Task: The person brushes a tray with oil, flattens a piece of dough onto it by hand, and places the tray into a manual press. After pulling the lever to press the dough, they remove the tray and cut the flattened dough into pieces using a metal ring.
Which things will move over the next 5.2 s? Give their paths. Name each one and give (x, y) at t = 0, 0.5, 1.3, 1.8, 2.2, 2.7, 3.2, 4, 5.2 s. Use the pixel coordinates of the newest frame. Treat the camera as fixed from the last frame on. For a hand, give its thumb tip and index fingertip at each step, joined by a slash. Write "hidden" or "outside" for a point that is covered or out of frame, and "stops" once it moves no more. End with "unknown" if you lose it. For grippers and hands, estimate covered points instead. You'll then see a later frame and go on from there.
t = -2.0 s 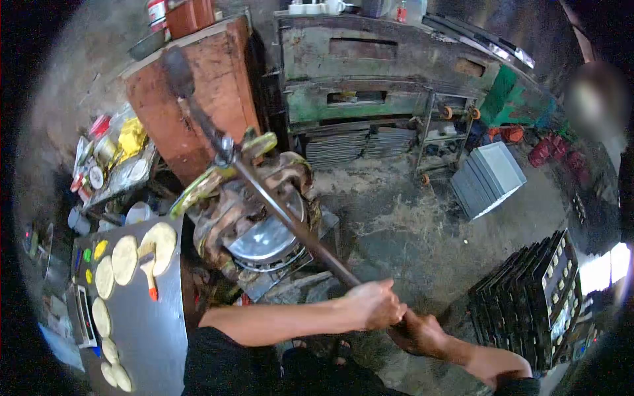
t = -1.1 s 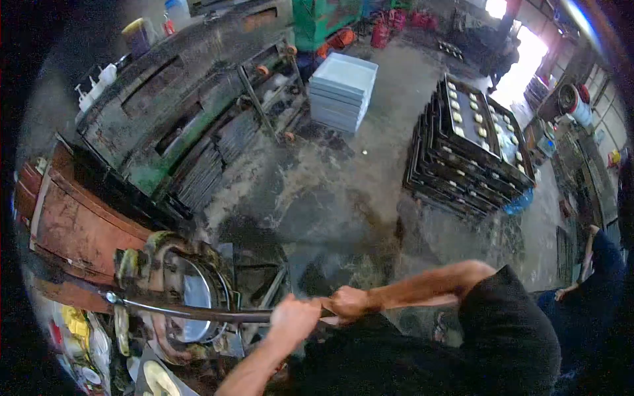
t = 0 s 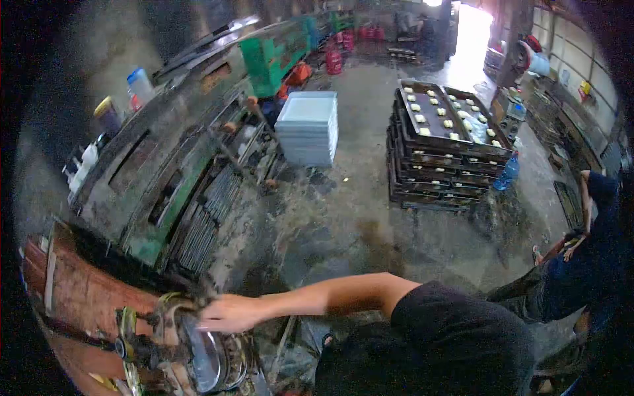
round metal tray with handle: (238, 358) (232, 345) (406, 331) (522, 350) (572, 342) hidden hidden hidden hidden
dough round cut into segments: hidden hidden (395, 328) (506, 347) (555, 345) hidden hidden hidden hidden
right hand: (208, 328)/(218, 327) (250, 336)/(254, 346) (455, 331)/(448, 334) (529, 379)/(520, 381) unknown

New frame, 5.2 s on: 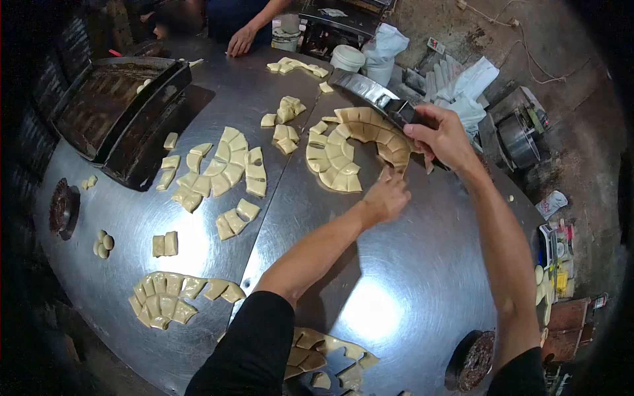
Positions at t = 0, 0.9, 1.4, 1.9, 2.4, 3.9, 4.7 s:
round metal tray with handle: (374, 101) (460, 132) (503, 347) outside (489, 370) (515, 341) (513, 343)
dough round cut into segments: (355, 147) (368, 144) stops
wooden brush with orange tip: hidden hidden hidden (543, 343) (543, 343) (527, 351) (528, 354)
left hand: (400, 202)/(403, 192) (195, 393)/(205, 387) (392, 388)/(394, 377) outside (511, 370)/(514, 362) (528, 334)/(528, 329) (526, 337)/(525, 333)
right hand: (406, 128)/(407, 118) (455, 169)/(458, 172) (545, 390)/(536, 395) outside (502, 390)/(494, 392) (533, 351)/(533, 348) (534, 353)/(533, 351)

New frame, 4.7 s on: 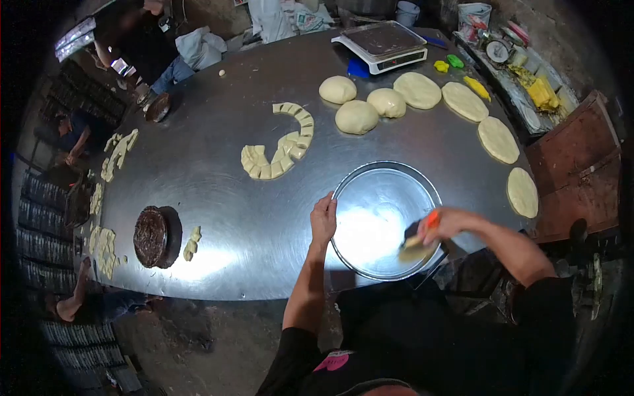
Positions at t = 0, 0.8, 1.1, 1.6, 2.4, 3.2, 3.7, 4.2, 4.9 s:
round metal tray with handle: (386, 221) (391, 209) (389, 206) (389, 206) (389, 206) (389, 206) (394, 226) (401, 233) (410, 243)
wooden brush with orange tip: (420, 241) (450, 150) stops
flat dough disc: (522, 192) (522, 192) (524, 192) (522, 195) (455, 188) (386, 204) (392, 229) (397, 233) (402, 241)
left hand: (334, 200)/(333, 193) (397, 168)/(394, 157) (524, 169)/(524, 164) (532, 165)/(531, 170) (465, 172)/(459, 167) (384, 207)/(386, 182) (389, 234)/(386, 207) (400, 226)/(398, 201) (415, 226)/(424, 202)
right hand: (421, 236)/(419, 231) (461, 162)/(457, 149) (532, 177)/(535, 170) (541, 180)/(537, 179) (488, 185)/(484, 170) (382, 188)/(397, 170) (393, 210)/(398, 188) (409, 200)/(413, 189) (420, 222)/(436, 209)

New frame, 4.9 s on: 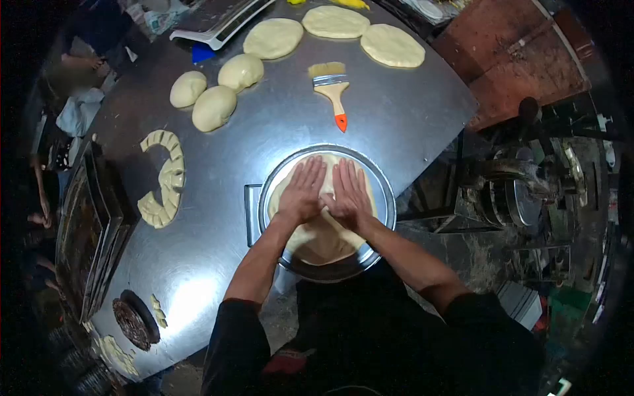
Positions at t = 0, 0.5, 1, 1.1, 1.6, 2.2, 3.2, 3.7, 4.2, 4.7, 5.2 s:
round metal tray with handle: (327, 213) (332, 203) (353, 199) (353, 194) (348, 195) (352, 199) (335, 208) (333, 215) (330, 210) stops
flat dough disc: (322, 210) (330, 200) (351, 197) (352, 192) (351, 194) (352, 198) (334, 208) (333, 216) (328, 211) (331, 213) (331, 208)
left hand: (323, 194)/(319, 165) (318, 189)/(306, 166) (334, 182)/(331, 157) (341, 178)/(334, 151) (332, 189)/(319, 164) (293, 177)/(290, 170) (289, 170)/(282, 153) (273, 180)/(265, 161) (274, 189)/(266, 174) (294, 202)/(283, 183) (322, 184)/(314, 156)
right hand: (325, 189)/(339, 163) (332, 183)/(336, 158) (335, 168)/(344, 142) (343, 172)/(351, 144) (346, 164)/(344, 145) (312, 188)/(316, 159) (319, 179)/(322, 152) (293, 227)/(288, 196) (300, 186)/(298, 161) (307, 197)/(306, 170) (329, 181)/(336, 156)

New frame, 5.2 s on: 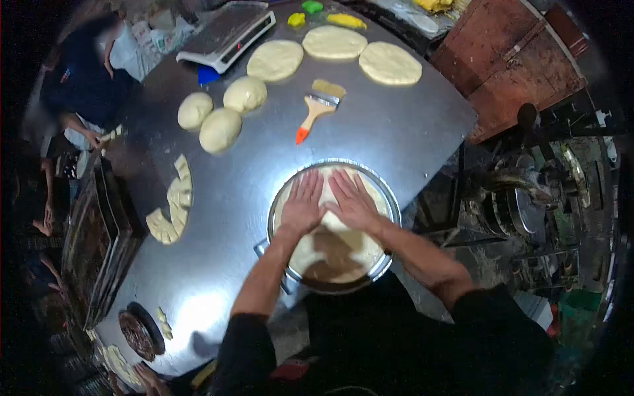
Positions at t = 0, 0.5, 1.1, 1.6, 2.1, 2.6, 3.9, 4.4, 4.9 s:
round metal tray with handle: (334, 226) (324, 227) (321, 228) (325, 231) (317, 238) (313, 236) (314, 229) (324, 233) (314, 227)
flat dough disc: (334, 226) (324, 227) (320, 230) (324, 232) (316, 239) (314, 236) (313, 231) (323, 234) (315, 228)
left hand: (325, 203)/(316, 176) (306, 202)/(303, 181) (263, 215)/(259, 201) (261, 227)/(256, 215) (263, 239)/(252, 226) (259, 213)/(253, 197) (253, 231)/(247, 216) (317, 208)/(308, 187) (292, 225)/(276, 206)
right hand: (331, 199)/(337, 175) (316, 203)/(320, 175) (298, 217)/(295, 188) (310, 209)/(307, 183) (292, 227)/(288, 201) (306, 219)/(306, 188) (273, 224)/(272, 193) (323, 210)/(324, 183) (274, 216)/(276, 192)

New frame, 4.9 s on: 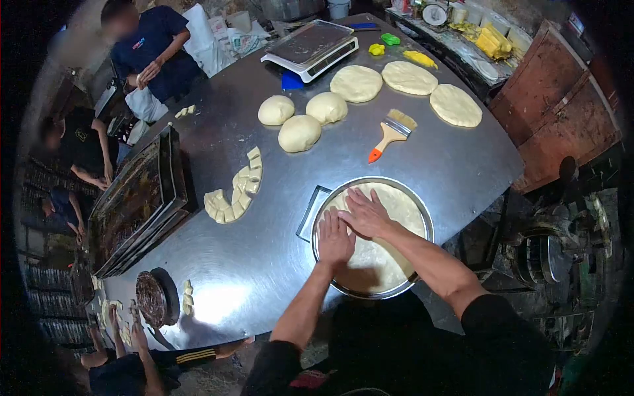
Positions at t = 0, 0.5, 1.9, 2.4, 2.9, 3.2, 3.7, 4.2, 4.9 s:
round metal tray with handle: (372, 238) (381, 253) (384, 240) (389, 233) (386, 235) (383, 236) (383, 245) (445, 301) (530, 279)
flat dough disc: (372, 239) (381, 254) (384, 241) (389, 233) (388, 235) (384, 236) (382, 247) (443, 301) (527, 284)
left hand: (351, 232)/(341, 212) (370, 226)/(367, 206) (371, 236)/(361, 213) (332, 215)/(318, 202) (321, 259)/(307, 249) (331, 259)/(319, 248) (336, 266)/(323, 250) (411, 334)/(409, 314) (511, 307)/(509, 305)
right hand: (341, 219)/(345, 199) (379, 223)/(384, 201) (389, 228)/(388, 204) (358, 262)/(352, 234) (367, 275)/(353, 259) (365, 277)/(347, 262) (407, 260)/(412, 241) (473, 316)/(467, 312) (544, 297)/(544, 293)

